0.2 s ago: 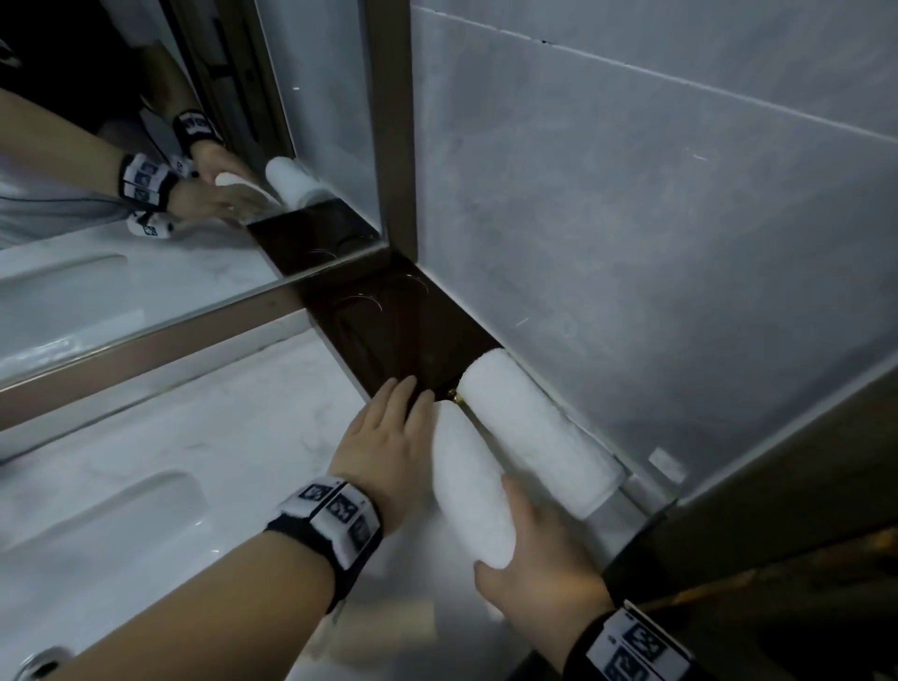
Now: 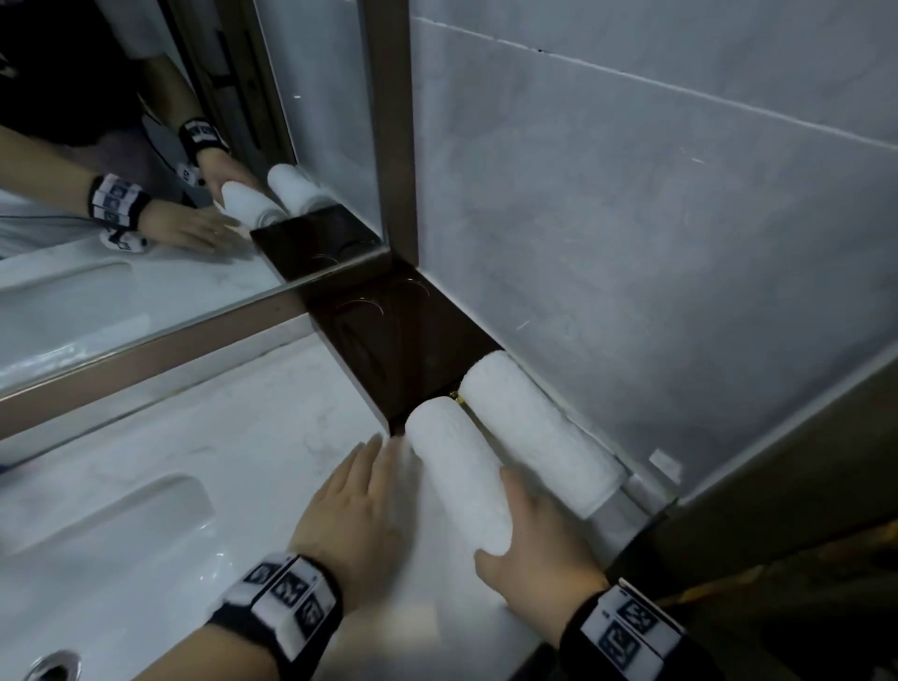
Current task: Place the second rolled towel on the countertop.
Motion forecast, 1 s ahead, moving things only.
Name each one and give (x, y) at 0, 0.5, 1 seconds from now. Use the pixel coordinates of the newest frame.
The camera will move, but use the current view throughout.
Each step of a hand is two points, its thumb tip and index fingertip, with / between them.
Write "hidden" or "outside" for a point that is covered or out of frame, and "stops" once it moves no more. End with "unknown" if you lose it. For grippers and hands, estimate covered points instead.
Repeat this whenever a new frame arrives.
left hand: (397, 504)/(390, 428) (405, 543)/(392, 474) (406, 544)/(391, 478)
right hand: (475, 546)/(500, 466) (470, 528)/(502, 451) (480, 567)/(482, 477)

